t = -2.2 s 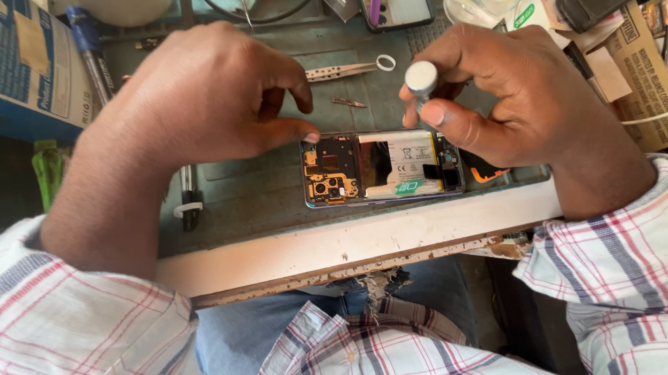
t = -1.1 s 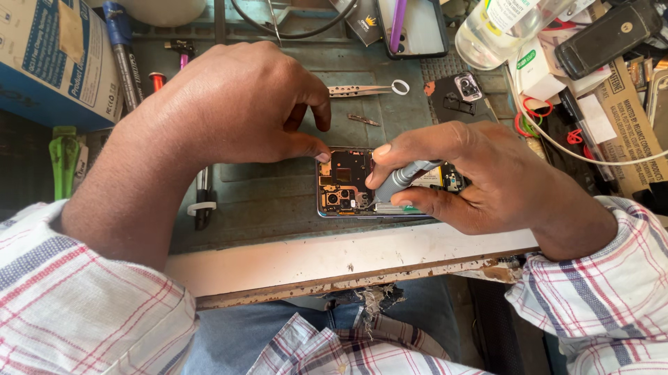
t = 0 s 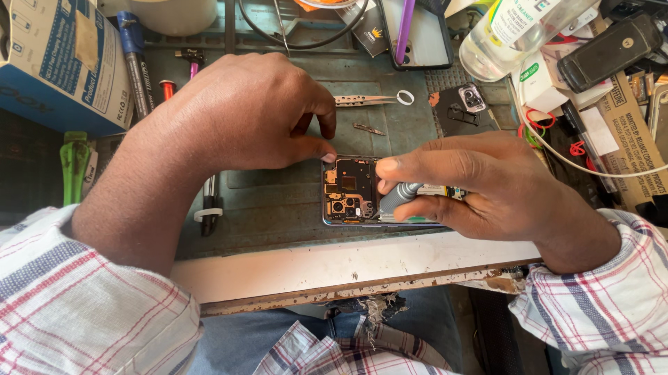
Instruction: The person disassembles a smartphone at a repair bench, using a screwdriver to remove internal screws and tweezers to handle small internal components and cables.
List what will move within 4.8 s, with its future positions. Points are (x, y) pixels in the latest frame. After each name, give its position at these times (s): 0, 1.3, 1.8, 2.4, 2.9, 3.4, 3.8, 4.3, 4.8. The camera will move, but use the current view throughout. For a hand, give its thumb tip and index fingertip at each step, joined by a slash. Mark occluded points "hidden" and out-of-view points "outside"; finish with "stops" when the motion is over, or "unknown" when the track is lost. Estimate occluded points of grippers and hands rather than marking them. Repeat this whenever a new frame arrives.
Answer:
grey precision screwdriver: (398, 196) (404, 179) (397, 187) (396, 185) (395, 189) (519, 61) (443, 121) (400, 127) (400, 127)
right hand: (400, 221)/(389, 163) (398, 201)/(391, 138) (394, 214)/(386, 157) (404, 197)/(383, 143) (394, 211)/(386, 164) (493, 86)/(520, 3) (423, 145)/(412, 101) (435, 112)/(419, 92) (478, 116)/(484, 97)

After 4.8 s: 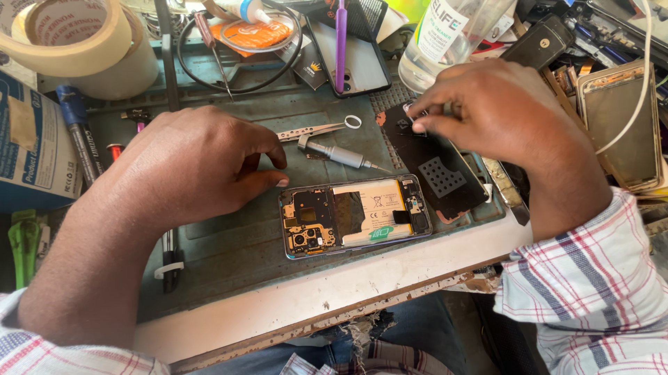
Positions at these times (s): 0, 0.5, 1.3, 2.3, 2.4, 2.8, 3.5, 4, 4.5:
opened smartphone: (355, 217) (355, 217) (359, 214) (356, 214) (356, 214) (347, 212) (333, 205) (326, 209) (326, 209)
grey precision screwdriver: (342, 155) (342, 155) (342, 155) (342, 155) (342, 155) (342, 155) (342, 155) (342, 155) (357, 116)
perforated metal tweezers: (297, 133) (297, 133) (297, 133) (297, 133) (297, 133) (297, 133) (297, 133) (288, 131) (264, 120)
black phone inner cover sheet: (434, 162) (434, 162) (434, 162) (441, 169) (441, 169) (435, 165) (437, 201) stops
left hand: (275, 180)/(271, 162) (279, 193)/(274, 167) (298, 271)/(319, 179) (309, 274)/(323, 173) (310, 270)/(322, 173) (291, 257)/(315, 175) (275, 241)/(305, 163) (253, 150)/(247, 132) (228, 143)/(211, 136)
right hand: (418, 130)/(420, 111) (416, 140)/(417, 123) (426, 137)/(432, 120) (419, 150)/(413, 133) (417, 150)/(412, 134) (394, 150)/(394, 128) (404, 128)/(399, 110) (363, 171)/(360, 149) (372, 143)/(373, 126)

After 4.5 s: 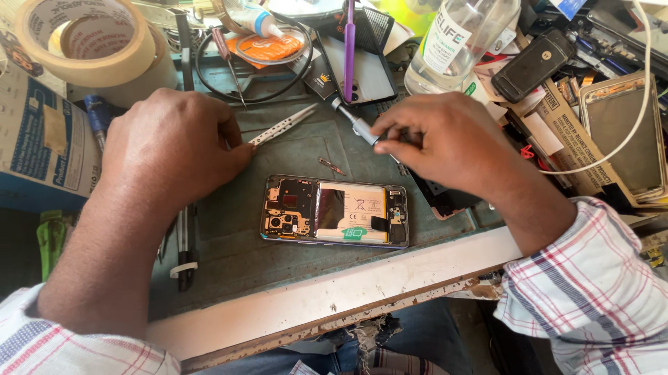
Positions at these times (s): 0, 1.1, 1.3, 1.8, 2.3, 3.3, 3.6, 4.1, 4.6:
perforated metal tweezers: (274, 130) (255, 144) stops
maroon-handled thin tool: (228, 60) (228, 60) (206, 51) (353, 130) (380, 135) (370, 136) (343, 119) (174, 78) (194, 100)
left hand: (241, 152)/(225, 146) (243, 97)/(244, 92) (186, 48)/(188, 52) (294, 100)/(312, 112) (306, 127)/(304, 118) (321, 141)/(325, 117) (297, 139)/(307, 131) (153, 98)/(135, 83) (175, 64)/(169, 70)
right hand: (376, 152)/(377, 136) (373, 171)/(368, 144) (376, 170)/(368, 140) (355, 176)/(347, 121) (374, 154)/(362, 129) (380, 151)/(355, 119) (382, 134)/(373, 95) (378, 132)/(371, 98) (379, 134)/(373, 109)

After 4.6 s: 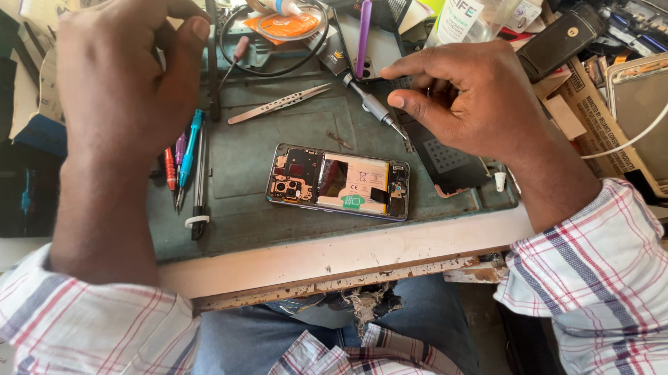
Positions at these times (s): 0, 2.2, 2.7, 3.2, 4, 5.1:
right hand: (393, 100)/(388, 74) (503, 44)/(505, 68) (465, 75)/(484, 77) (438, 96)/(450, 88) (440, 104)/(444, 92) (435, 110)/(433, 93)

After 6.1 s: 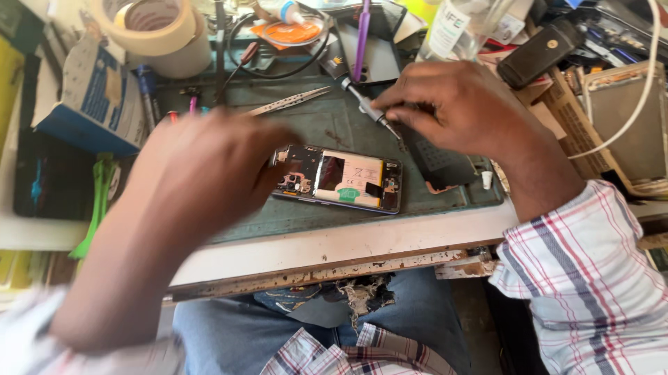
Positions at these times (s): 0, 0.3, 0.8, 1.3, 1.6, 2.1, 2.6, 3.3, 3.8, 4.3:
small metal blade: (337, 139) (337, 139) (344, 131) (356, 145) (351, 139) (347, 136) (345, 137) (363, 100) (376, 98) (330, 128)
left hand: (286, 168)/(286, 145) (320, 123)/(328, 120) (328, 125)/(324, 121) (343, 138)/(346, 137) (336, 120)/(340, 121) (333, 122)/(340, 126) (339, 130)/(342, 133) (349, 101)/(351, 90) (304, 145)/(285, 126) (280, 142)/(261, 142)
right hand: (391, 118)/(379, 106) (408, 103)/(401, 85) (397, 111)/(388, 93) (384, 106)/(384, 93) (382, 109)/(380, 98) (378, 114)/(377, 101) (394, 96)/(394, 80) (367, 120)/(373, 98) (379, 106)/(379, 96) (337, 129)/(330, 122)

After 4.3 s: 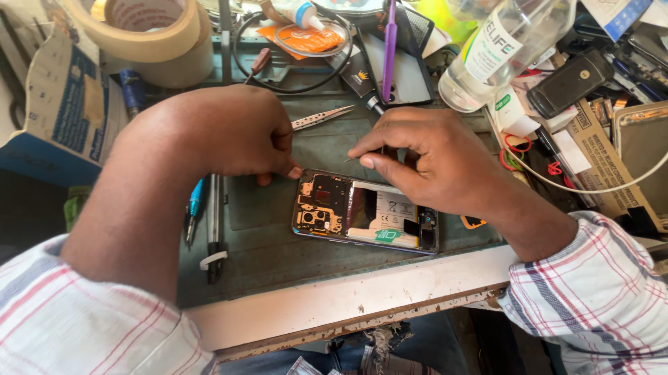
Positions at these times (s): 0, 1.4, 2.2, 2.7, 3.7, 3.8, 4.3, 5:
small metal blade: (353, 158) (358, 175) (391, 181) (400, 183) (416, 188) (403, 184) (428, 188) (452, 175)
left hand: (295, 174)/(270, 174) (304, 177)/(280, 176) (306, 176)/(283, 176) (306, 175)/(282, 176) (308, 176)/(284, 181) (308, 176)/(284, 181) (312, 175)/(301, 163) (364, 259)/(378, 182)
right hand: (367, 163)/(358, 155) (371, 179)/(371, 171) (404, 188)/(406, 175) (419, 188)/(417, 175) (426, 195)/(427, 183) (421, 191)/(419, 181) (441, 194)/(437, 181) (469, 181)/(468, 169)

